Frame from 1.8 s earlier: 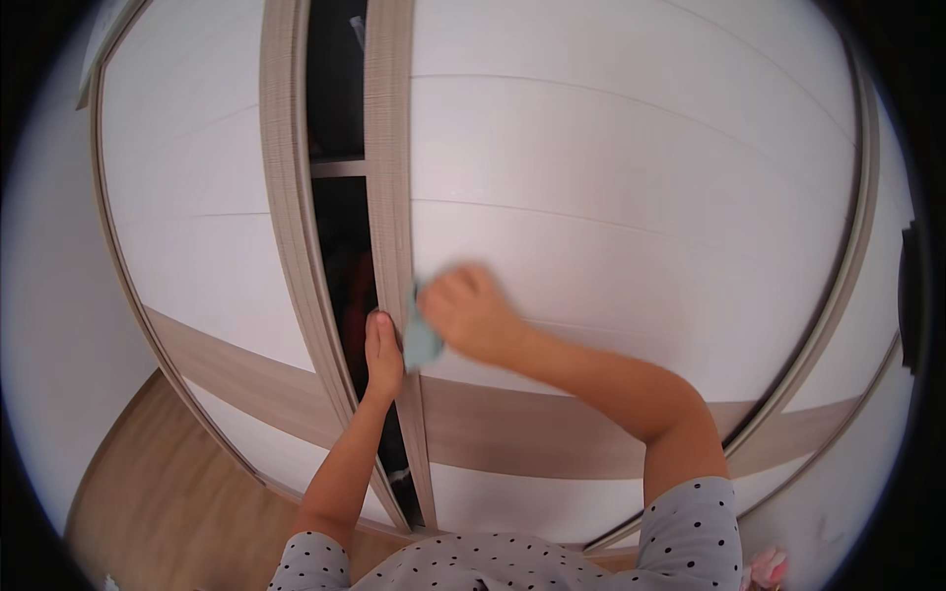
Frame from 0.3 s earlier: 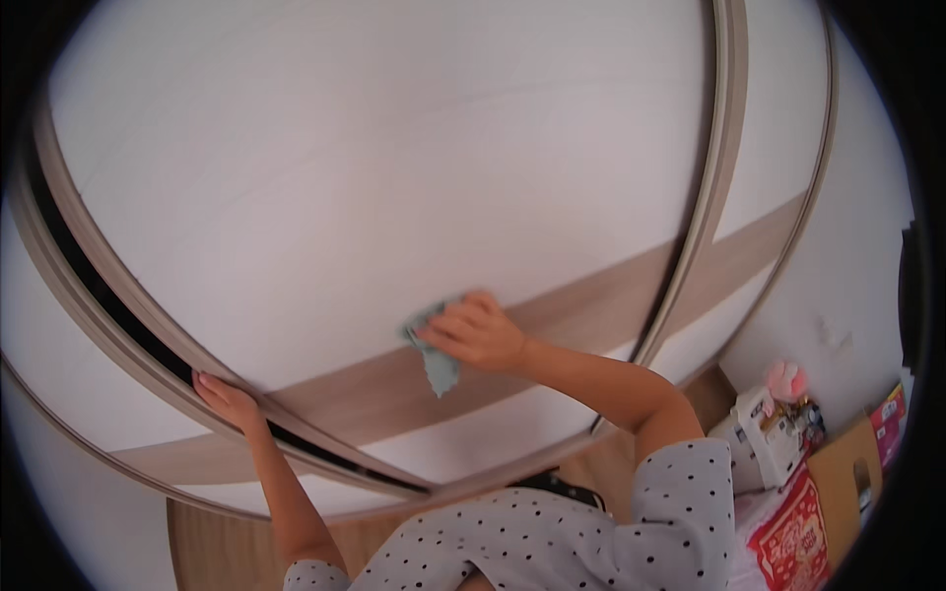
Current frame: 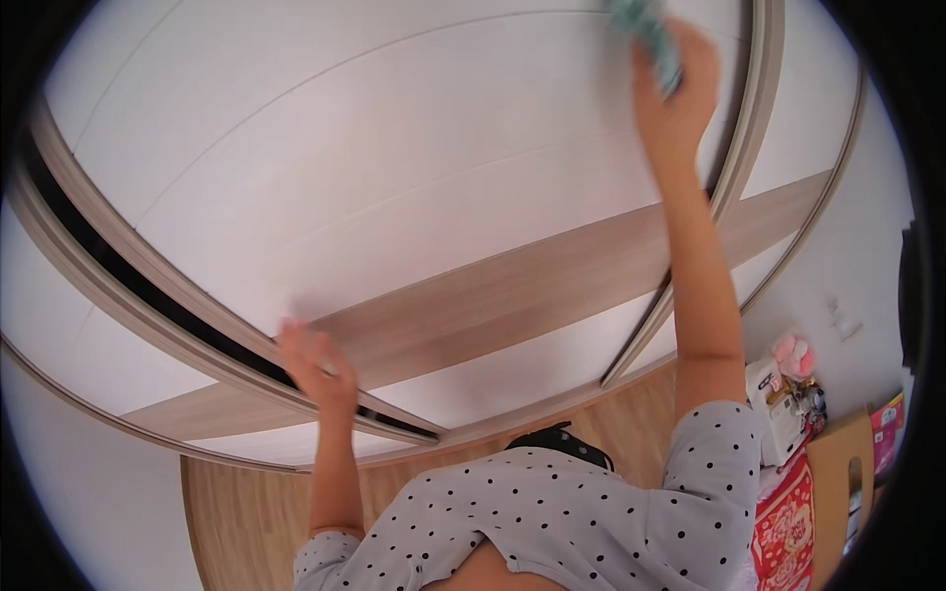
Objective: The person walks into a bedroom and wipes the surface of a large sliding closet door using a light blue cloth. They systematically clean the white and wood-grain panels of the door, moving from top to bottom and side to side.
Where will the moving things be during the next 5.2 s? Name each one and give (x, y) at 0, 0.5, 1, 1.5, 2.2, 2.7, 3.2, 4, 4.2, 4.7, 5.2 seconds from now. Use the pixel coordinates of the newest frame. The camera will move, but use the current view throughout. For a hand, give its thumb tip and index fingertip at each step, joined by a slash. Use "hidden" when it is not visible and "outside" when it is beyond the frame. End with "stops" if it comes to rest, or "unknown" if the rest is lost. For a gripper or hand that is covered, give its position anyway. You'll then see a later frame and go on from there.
light blue cloth: (647, 33) (490, 299) (446, 299) (574, 228) (674, 195) (610, 213) (527, 224) (704, 32) (699, 142) (419, 243) (668, 75)
white and wood-grain sliding closet door: (429, 207) (455, 183) (457, 182) (470, 176) (474, 175) (476, 175) (471, 162) (464, 141) (462, 145) (458, 174) (432, 214)
left hand: (320, 344)/(313, 331) (420, 344)/(401, 313) (413, 347)/(379, 316) (394, 352)/(354, 324) unknown
right hand: (623, 68)/(642, 37) (505, 276)/(497, 252) (464, 280)/(453, 261) (587, 236)/(595, 214) (654, 207)/(671, 193) (632, 209)/(646, 189) (547, 200)/(554, 174) (704, 62)/(718, 42) (687, 130)/(703, 121) (442, 238)/(433, 213) (633, 76)/(636, 59)

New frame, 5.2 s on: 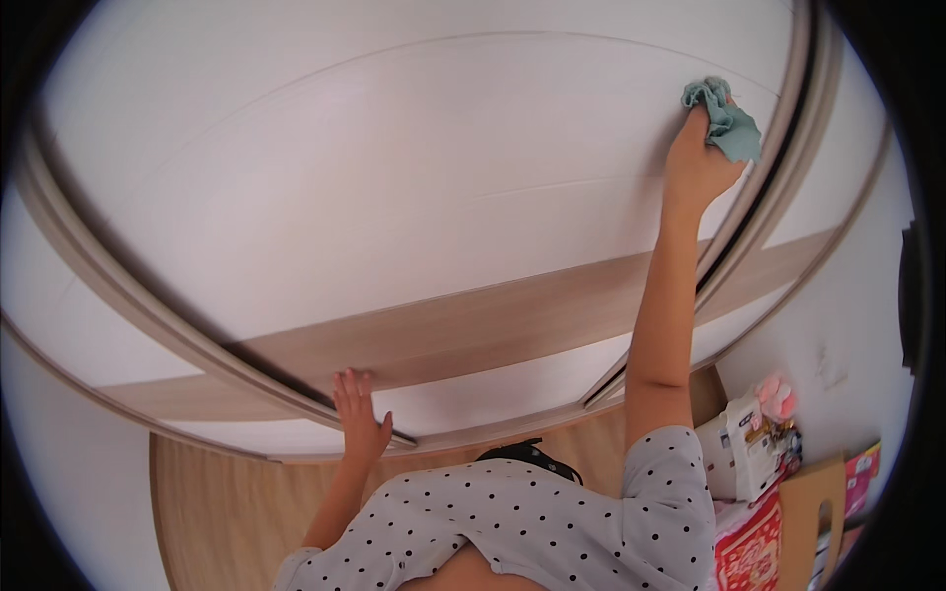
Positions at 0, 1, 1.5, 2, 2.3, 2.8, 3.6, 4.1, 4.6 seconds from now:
light blue cloth: (723, 120) (387, 385) (401, 340) (401, 362) (394, 389) (409, 285) (347, 346) (350, 353) (432, 266)
white and wood-grain sliding closet door: (443, 222) (431, 283) (422, 254) (452, 298) (452, 298) (522, 254) (473, 330) (481, 346) (463, 362)
left hand: (388, 415)/(367, 376) (366, 425)/(342, 396) (417, 405)/(372, 370) (366, 369)/(371, 358) (383, 373)/(390, 371) (337, 359)/(342, 348) (327, 345)/(339, 330) (319, 345)/(326, 323) (361, 368)/(351, 366)
right hand: (688, 114)/(695, 97) (396, 371)/(378, 365) (394, 315)/(383, 319) (394, 363)/(395, 337) (397, 395)/(402, 363) (400, 310)/(392, 273) (371, 352)/(351, 347) (383, 344)/(362, 350) (441, 283)/(445, 270)

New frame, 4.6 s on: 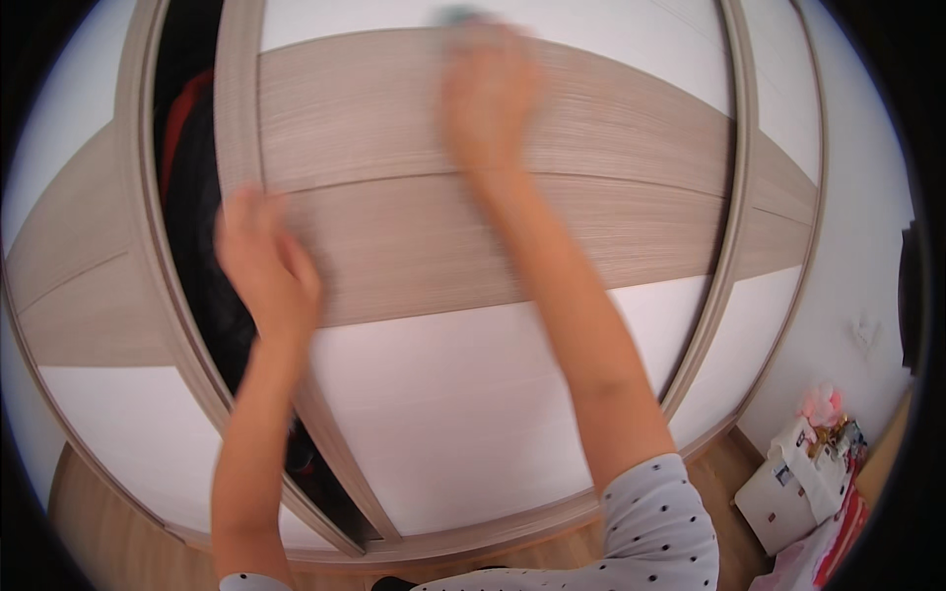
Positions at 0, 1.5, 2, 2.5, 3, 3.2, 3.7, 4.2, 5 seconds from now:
light blue cloth: (464, 21) (658, 106) (696, 199) (328, 307) (696, 214) (675, 258) (672, 298) (675, 307) (672, 312)
white and wood-grain sliding closet door: (480, 244) (519, 243) (527, 263) (511, 277) (530, 290) (528, 289) (533, 290) (539, 293) (527, 296)
left hand: (300, 235)/(288, 201) (394, 368)/(396, 337) (391, 369)/(396, 337) (422, 401)/(431, 395) (433, 391)/(442, 386) (423, 392)/(439, 386) (421, 392)/(433, 388) (417, 393)/(427, 390) (409, 395)/(422, 390)
right hand: (465, 72)/(474, 43) (657, 130)/(655, 108) (687, 213)/(694, 193) (352, 337)/(330, 319) (685, 225)/(694, 206) (685, 246)/(697, 230) (683, 289)/(693, 276) (683, 299)/(687, 284) (683, 285)/(683, 281)

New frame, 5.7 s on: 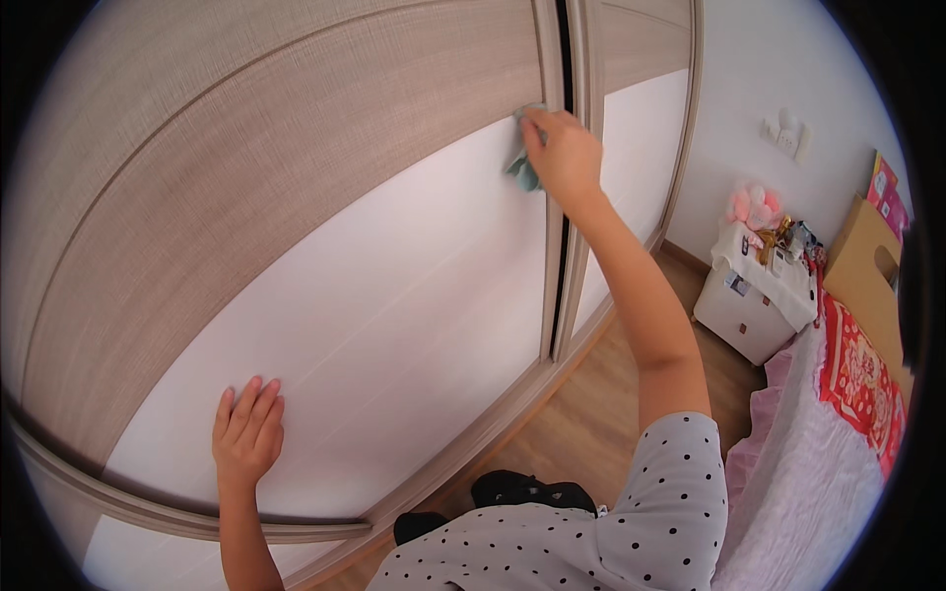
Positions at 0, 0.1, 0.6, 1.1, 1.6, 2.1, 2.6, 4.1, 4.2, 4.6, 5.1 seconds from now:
light blue cloth: (523, 163) (539, 151) (353, 297) (355, 295) (337, 315) (275, 365) (248, 386) (255, 458) (262, 458) (306, 496) (334, 505)
white and wood-grain sliding closet door: (318, 236) (316, 237) (299, 269) (266, 328) (260, 330) (313, 342) (353, 276) (334, 296) (335, 302) (349, 400) (349, 400)
left hand: (267, 411)/(274, 400) (268, 410)/(276, 399) (272, 413)/(280, 407) (222, 482)/(181, 477) (256, 437)/(183, 463) (254, 466)/(223, 462) (220, 442)/(238, 432) (227, 449)/(227, 433) (229, 452)/(227, 436) (298, 531)/(292, 523) (316, 523)/(317, 520)
right hand: (531, 124)/(532, 117) (545, 114)/(546, 110) (356, 238)/(366, 239) (336, 233)/(349, 236) (304, 257)/(308, 249) (240, 312)/(248, 293) (210, 338)/(220, 336) (212, 428)/(218, 417) (221, 433)/(226, 422) (285, 482)/(272, 459) (325, 472)/(314, 455)

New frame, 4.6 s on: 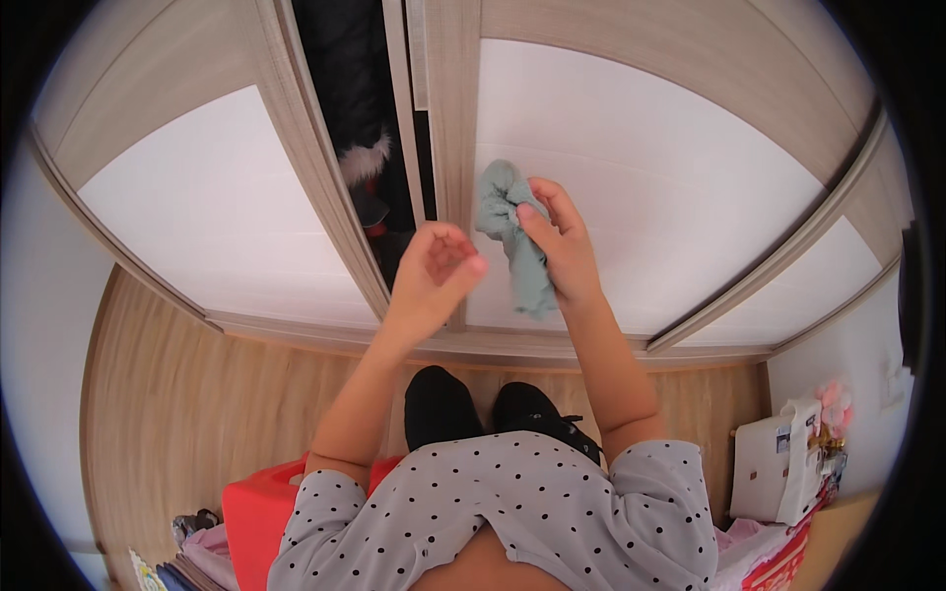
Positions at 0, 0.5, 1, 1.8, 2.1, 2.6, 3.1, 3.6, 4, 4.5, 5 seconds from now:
light blue cloth: (514, 233) (502, 268) (482, 316) (505, 319) (526, 294) (653, 88) (530, 158) (579, 135) (678, 180) (749, 150) (612, 84)
white and wood-grain sliding closet door: (650, 140) (650, 140) (650, 140) (650, 140) (650, 140) (650, 140) (641, 120) (639, 127) (622, 126) (588, 98) (599, 112)
left hand: (472, 255)/(469, 245) (469, 269)/(467, 269) (450, 280)/(438, 276) (491, 313)/(493, 297) (526, 299)/(521, 286) (403, 123)/(411, 117) (431, 88)/(455, 94) (436, 89)/(456, 102) (435, 94)/(454, 103) (345, 99)/(357, 99) (326, 100)/(331, 102)
right hand: (522, 205)/(512, 184) (533, 234)/(526, 217) (530, 280)/(501, 276) (539, 302)/(537, 271) (535, 329)/(541, 289) (652, 136)/(664, 92) (484, 168)/(478, 153) (558, 148)/(559, 128) (658, 164)/(679, 167) (740, 126)/(756, 138) (579, 98)/(589, 74)

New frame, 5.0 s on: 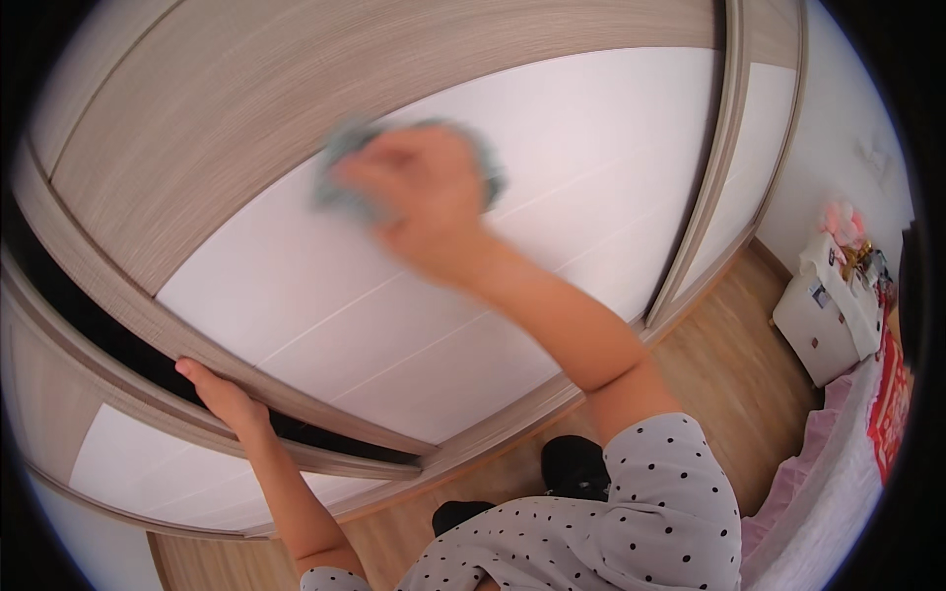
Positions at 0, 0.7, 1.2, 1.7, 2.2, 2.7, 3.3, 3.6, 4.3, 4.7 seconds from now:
light blue cloth: (387, 155) (518, 146) (633, 93) (553, 93) (690, 79) (689, 77) (673, 174) (679, 137) (683, 138) (689, 138)
white and wood-grain sliding closet door: (406, 192) (464, 123) (520, 111) (524, 107) (505, 117) (512, 130) (519, 144) (512, 155) (503, 158) (503, 164)
left hand: (175, 363)/(190, 343) (163, 372)/(177, 362) (331, 302)/(297, 269) (247, 340)/(191, 326) (227, 350)/(179, 333) unknown
right hand: (368, 199)/(346, 173) (489, 180)/(473, 170) (600, 107)/(613, 77) (534, 123)/(518, 90) (676, 84)/(693, 68) (680, 80)/(699, 64) (666, 182)/(679, 165) (674, 150)/(686, 132) (687, 151)/(689, 131) (695, 149)/(693, 132)

